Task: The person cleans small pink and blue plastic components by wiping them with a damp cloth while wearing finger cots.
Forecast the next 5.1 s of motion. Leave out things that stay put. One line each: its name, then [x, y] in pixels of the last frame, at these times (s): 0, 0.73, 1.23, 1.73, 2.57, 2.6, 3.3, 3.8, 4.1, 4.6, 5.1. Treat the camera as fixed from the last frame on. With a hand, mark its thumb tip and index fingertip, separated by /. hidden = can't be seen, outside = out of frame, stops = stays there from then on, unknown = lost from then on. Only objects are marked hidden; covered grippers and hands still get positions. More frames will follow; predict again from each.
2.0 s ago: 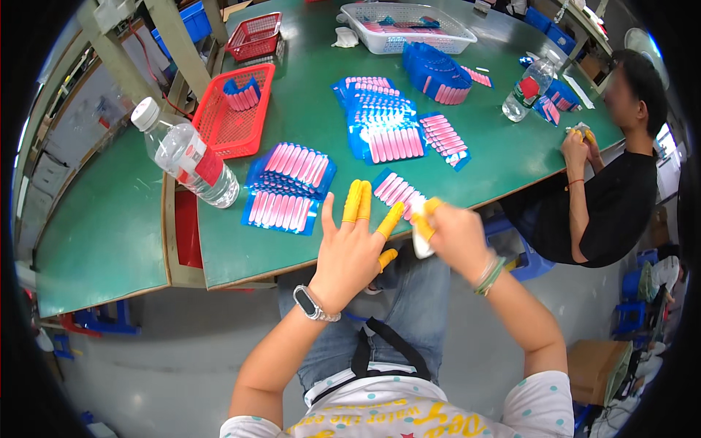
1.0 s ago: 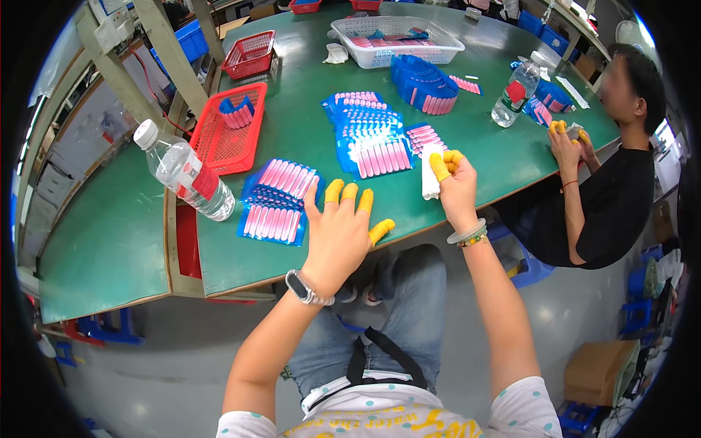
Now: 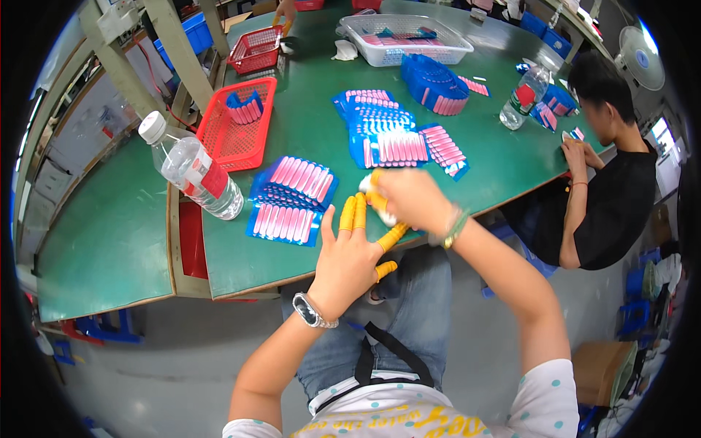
white wiping cloth: [378, 201] [377, 205] [403, 187] [411, 196] [438, 204] [438, 204] [447, 176] [395, 189] [378, 192] [382, 193] [389, 223]
blue sheet of pink components: [389, 208] [389, 211] [396, 205] [395, 203] [397, 204] [398, 204] [299, 177] stops
blue sheet of pink components: [401, 147] [401, 147] [401, 147] [401, 147] [401, 147] [401, 147] [422, 147] [397, 210] [388, 212] [387, 211] [384, 208]
left hand: [390, 259]/[406, 223] [389, 260]/[403, 226] [386, 258]/[374, 211] [380, 261]/[376, 219] [388, 257]/[391, 216] [390, 256]/[392, 215] [425, 195]/[413, 166] [394, 260]/[401, 221] [387, 262]/[401, 229] [386, 263]/[396, 228] [384, 261]/[368, 216]
right hand: [374, 197]/[378, 185] [374, 197]/[385, 189] [396, 188]/[404, 182] [404, 194]/[411, 190] [430, 199]/[438, 196] [434, 192]/[442, 190] [452, 160]/[451, 165] [393, 178]/[395, 172] [380, 190]/[381, 181] [377, 184]/[386, 179] [390, 216]/[398, 213]

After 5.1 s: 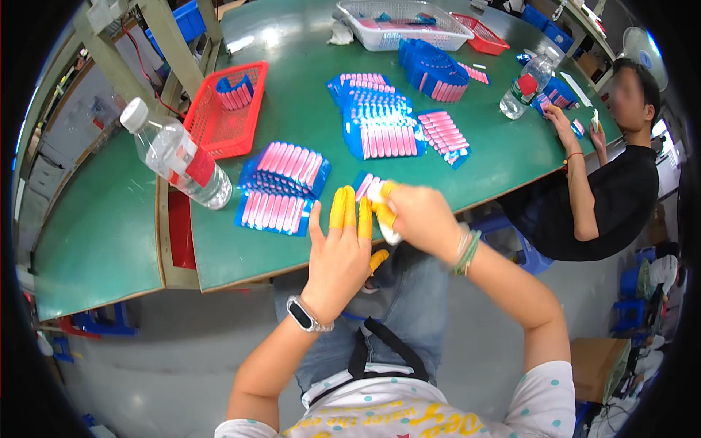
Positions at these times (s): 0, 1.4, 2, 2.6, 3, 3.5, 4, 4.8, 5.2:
white wiping cloth: [383, 212] [402, 235] [400, 243] [445, 163] [428, 171] [383, 177] [371, 205] [402, 201] [395, 222]
blue sheet of pink components: [379, 197] [387, 198] [385, 197] [288, 164] stops
blue sheet of pink components: [389, 141] [389, 141] [389, 141] [389, 141] [401, 196] [395, 209] [384, 213] [390, 203] [385, 199]
left hand: [378, 252]/[361, 205] [375, 250]/[389, 210] [379, 253]/[386, 212] [353, 206]/[339, 166] [389, 232]/[375, 194] [385, 256]/[402, 221] [380, 257]/[403, 227] [385, 259]/[371, 208] [383, 257]/[381, 211]
right hand: [385, 206]/[394, 202] [403, 227]/[413, 223] [406, 233]/[414, 223] [452, 148]/[450, 152] [431, 156]/[432, 161] [384, 175]/[385, 165] [373, 199]/[378, 186] [403, 201]/[412, 195] [402, 217]/[407, 209]

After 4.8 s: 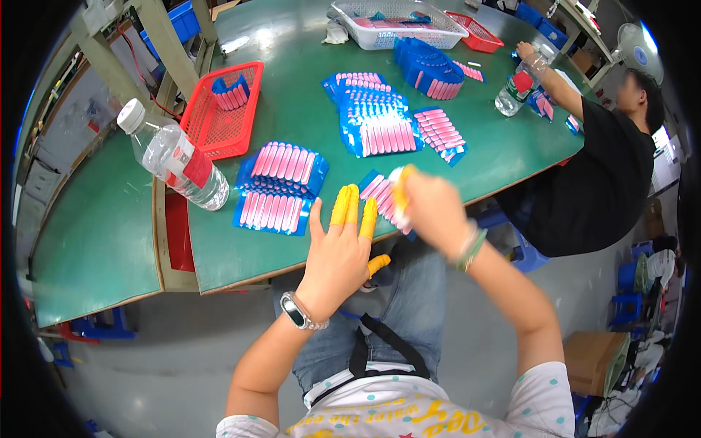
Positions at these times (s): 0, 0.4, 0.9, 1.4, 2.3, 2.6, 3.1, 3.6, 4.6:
white wiping cloth: [399, 199] [392, 219] [399, 230] [421, 209] [438, 170] [434, 172] [367, 183] [373, 177] [379, 201]
blue sheet of pink components: [387, 201] [382, 197] [385, 198] [354, 187] [290, 166] stops
blue sheet of pink components: [388, 137] [388, 137] [388, 137] [388, 137] [388, 137] [395, 171] [387, 201] [386, 201] [377, 195]
right hand: [399, 199]/[408, 193] [399, 215]/[404, 207] [403, 218]/[411, 212] [420, 200]/[433, 204] [447, 158]/[447, 161] [439, 159]/[440, 163] [369, 181]/[372, 166] [369, 178]/[376, 166] [387, 199]/[392, 190]

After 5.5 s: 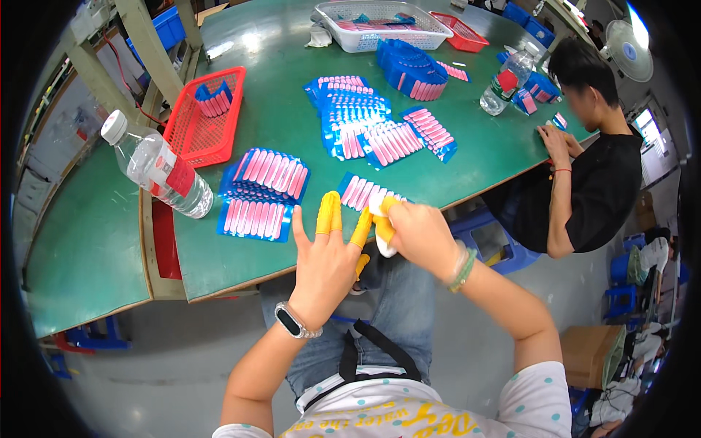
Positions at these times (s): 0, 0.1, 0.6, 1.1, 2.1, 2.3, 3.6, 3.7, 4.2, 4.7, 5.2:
white wiping cloth: [381, 226] [402, 202] [389, 233] [405, 217] [380, 175] [370, 164] [348, 173] [338, 200] stops
blue sheet of pink components: [369, 197] [373, 196] [375, 197] [357, 190] [272, 169] stops
blue sheet of pink components: [393, 143] [393, 143] [393, 143] [393, 143] [376, 187] [383, 189] [378, 205] [367, 214] [368, 209] [369, 203] [370, 197]
left hand: [361, 253]/[366, 212] [365, 253]/[370, 211] [357, 251]/[371, 215] [362, 250]/[349, 203] [368, 241]/[351, 204] [373, 239]/[355, 201] [343, 239]/[372, 217] [339, 245]/[366, 223] [336, 242]/[366, 221] [335, 245]/[374, 222] [336, 246]/[375, 223]
right hand: [382, 222]/[393, 214] [403, 196]/[412, 191] [392, 224]/[399, 217] [404, 204]/[409, 205] [380, 160]/[384, 155] [363, 152]/[369, 144] [351, 167]/[355, 155] [341, 196]/[342, 183] [343, 198]/[343, 186] [346, 200]/[348, 187] [347, 202]/[349, 188]

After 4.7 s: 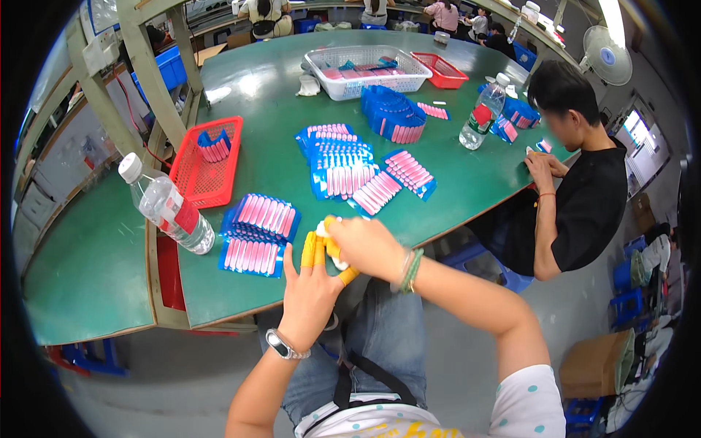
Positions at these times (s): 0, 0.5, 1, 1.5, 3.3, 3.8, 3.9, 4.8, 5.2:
white wiping cloth: [333, 244] [332, 243] [356, 212] [354, 244] [385, 240] [393, 245] [382, 266] [417, 200] [406, 202]
blue sheet of pink components: [345, 242] [346, 238] [358, 239] [350, 236] [357, 238] [357, 238] [354, 238] [268, 214] [266, 213]
left hand: [325, 282]/[360, 260] [326, 283]/[361, 261] [324, 283]/[338, 249] [326, 281]/[332, 247] [326, 281]/[351, 251] [326, 278]/[353, 248] [326, 280]/[353, 251] [292, 247]/[272, 221] [390, 250]/[378, 222]
right hand: [334, 241]/[335, 229] [335, 243]/[336, 230] [358, 209]/[359, 198] [358, 241]/[361, 233] [383, 247]/[389, 237] [398, 243]/[404, 236] [385, 262]/[392, 255] [422, 188]/[423, 192] [412, 191]/[413, 195]

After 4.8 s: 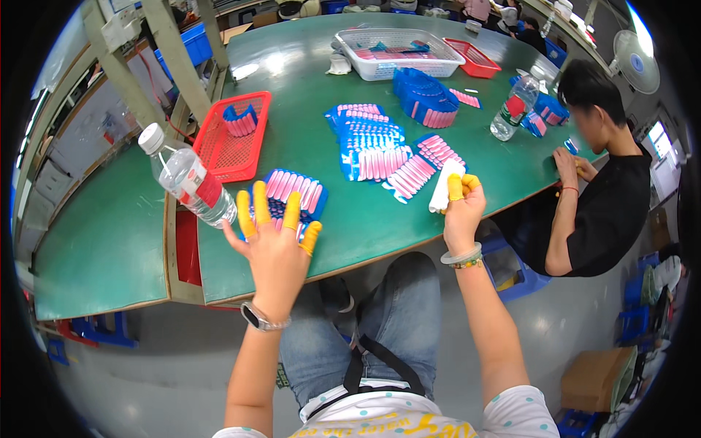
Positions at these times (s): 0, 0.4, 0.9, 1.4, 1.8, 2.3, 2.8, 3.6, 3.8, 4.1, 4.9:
white wiping cloth: [445, 186] [434, 188] [375, 200] [378, 201] [371, 199] [367, 200] [362, 206] [357, 216] stops
blue sheet of pink components: [411, 177] [405, 188] [381, 212] [381, 220] [382, 222] [379, 224] [376, 220] hidden hidden hidden hidden
left hand: [315, 226]/[297, 199] [415, 236]/[405, 206] [389, 271]/[388, 239] [385, 272]/[386, 238] [380, 270]/[390, 237] [375, 270]/[386, 243] stops
right hand: [451, 175]/[451, 179] [441, 177]/[441, 181] [376, 196]/[382, 187] [383, 193]/[389, 186] [370, 200]/[373, 186] [368, 204]/[370, 191] [367, 204]/[370, 191] [361, 213]/[364, 199] [362, 215]/[362, 203] [356, 221]/[359, 208] [355, 218]/[359, 206]

